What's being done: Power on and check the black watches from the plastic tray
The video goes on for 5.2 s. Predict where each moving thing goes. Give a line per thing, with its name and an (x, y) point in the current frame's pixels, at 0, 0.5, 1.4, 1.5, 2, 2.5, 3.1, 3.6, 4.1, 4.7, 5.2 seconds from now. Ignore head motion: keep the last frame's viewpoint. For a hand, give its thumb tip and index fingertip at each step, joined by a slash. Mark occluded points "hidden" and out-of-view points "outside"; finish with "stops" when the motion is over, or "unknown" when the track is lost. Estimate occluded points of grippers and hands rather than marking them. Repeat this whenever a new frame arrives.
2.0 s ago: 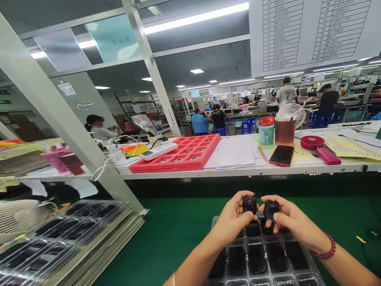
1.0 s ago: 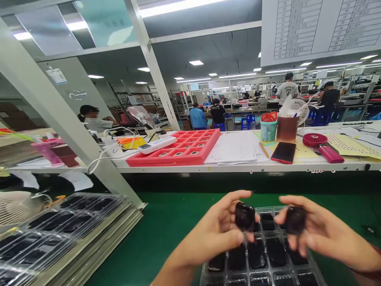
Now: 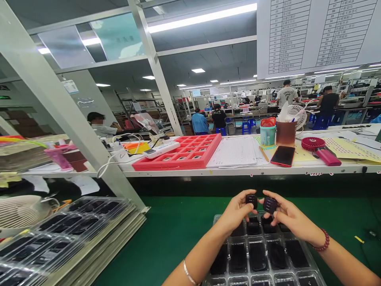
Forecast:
black smartwatch body: (251, 201) (253, 205) (253, 207) (253, 207) (251, 207) (232, 210) (220, 225) stops
black smartwatch body: (270, 205) (264, 207) (263, 209) (263, 208) (265, 210) (258, 210) hidden hidden hidden hidden hidden
black smartwatch body: hidden hidden hidden hidden hidden (253, 225) (254, 226) (255, 206) (254, 204) (254, 207) (253, 210)
black smartwatch body: hidden hidden hidden hidden hidden hidden (269, 225) (267, 206) (267, 203) (266, 208) (268, 210)
left hand: (256, 207)/(256, 193) (255, 205)/(255, 196) (255, 206)/(256, 200) (255, 206)/(256, 200) (253, 212)/(256, 200) (237, 208)/(238, 208) (253, 228)/(253, 221) (255, 205)/(256, 196) (254, 204)/(255, 198) (255, 211)/(257, 201) (256, 209)/(258, 205)
right hand: (271, 213)/(264, 193) (265, 209)/(260, 201) (264, 212)/(258, 203) (264, 212)/(258, 203) (265, 215)/(259, 205) (253, 212)/(252, 212) (271, 224)/(271, 223) (269, 205)/(265, 197) (270, 204)/(264, 193) (267, 209)/(261, 201) (267, 209)/(261, 205)

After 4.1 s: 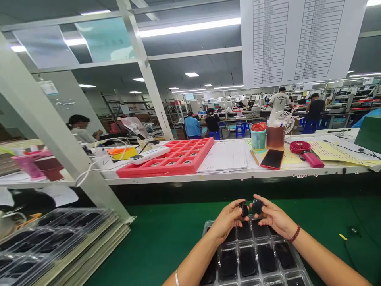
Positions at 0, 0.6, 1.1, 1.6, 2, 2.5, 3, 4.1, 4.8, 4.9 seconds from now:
black smartwatch body: (243, 208) (244, 211) (243, 214) stops
black smartwatch body: (257, 206) (256, 211) (258, 213) stops
left hand: (244, 208)/(246, 202) (245, 215)/(247, 204) (246, 213)/(249, 209) (247, 216)/(249, 211) (247, 217)/(249, 212) (247, 217)/(249, 212) (248, 221)/(247, 212) (245, 211)/(248, 209) (248, 217)/(250, 212) (248, 217)/(250, 212)
right hand: (260, 207)/(255, 196) (257, 212)/(251, 204) (257, 212)/(252, 209) (255, 215)/(252, 212) (255, 215)/(252, 212) (255, 216)/(252, 213) (257, 217)/(252, 208) (257, 211)/(252, 210) (256, 215)/(252, 211) (256, 215)/(251, 211)

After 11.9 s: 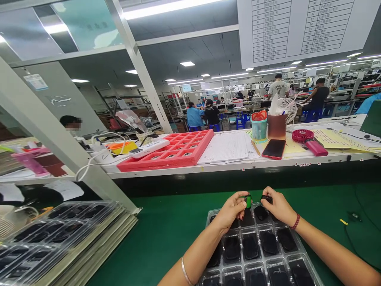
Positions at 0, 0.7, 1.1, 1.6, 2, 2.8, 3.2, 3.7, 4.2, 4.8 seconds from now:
black smartwatch body: (248, 202) (246, 202) (245, 205) (248, 219) stops
black smartwatch body: (267, 199) (269, 198) (269, 197) (269, 200) (270, 204) (260, 225) (259, 215) (262, 223) stops
black smartwatch body: hidden hidden hidden (214, 256) (214, 256) (237, 226) (244, 220) (242, 225) (241, 228) (241, 228)
left hand: (248, 202)/(248, 195) (249, 207)/(248, 195) (248, 204)/(249, 199) (225, 229)/(227, 225) (216, 264)/(211, 253) (236, 228)/(240, 210) (244, 227)/(247, 208) (246, 227)/(248, 216) (246, 232)/(249, 219) (246, 231)/(248, 220)
right hand: (264, 198)/(266, 199) (263, 198)/(266, 198) (263, 198)/(265, 198) (264, 199)/(266, 199) (264, 201)/(266, 202) (262, 229)/(253, 215) (261, 219)/(253, 208) (260, 225)/(255, 218) (260, 226)/(255, 219) (260, 226)/(254, 221)

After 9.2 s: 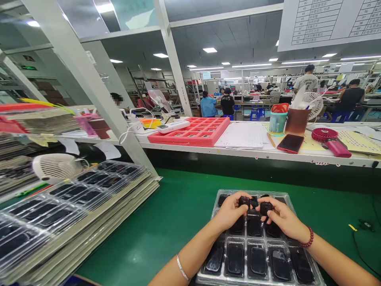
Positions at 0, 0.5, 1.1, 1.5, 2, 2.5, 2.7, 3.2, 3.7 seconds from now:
black smartwatch body: (244, 203) (244, 202) (245, 202) (246, 204) (246, 204) (247, 203) (247, 203) (250, 200) (250, 209)
left hand: (250, 208)/(252, 199) (247, 213)/(251, 197) (248, 212)/(252, 197) (249, 213)/(253, 198) (250, 213)/(254, 200) (248, 216)/(254, 197) (250, 215)/(254, 197) (252, 209)/(254, 192) (255, 219)/(257, 199)
right hand: (265, 213)/(258, 201) (266, 216)/(258, 201) (265, 215)/(258, 201) (266, 216)/(259, 201) (267, 216)/(259, 202) (269, 218)/(259, 201) (269, 219)/(259, 200) (267, 210)/(260, 193) (264, 223)/(257, 205)

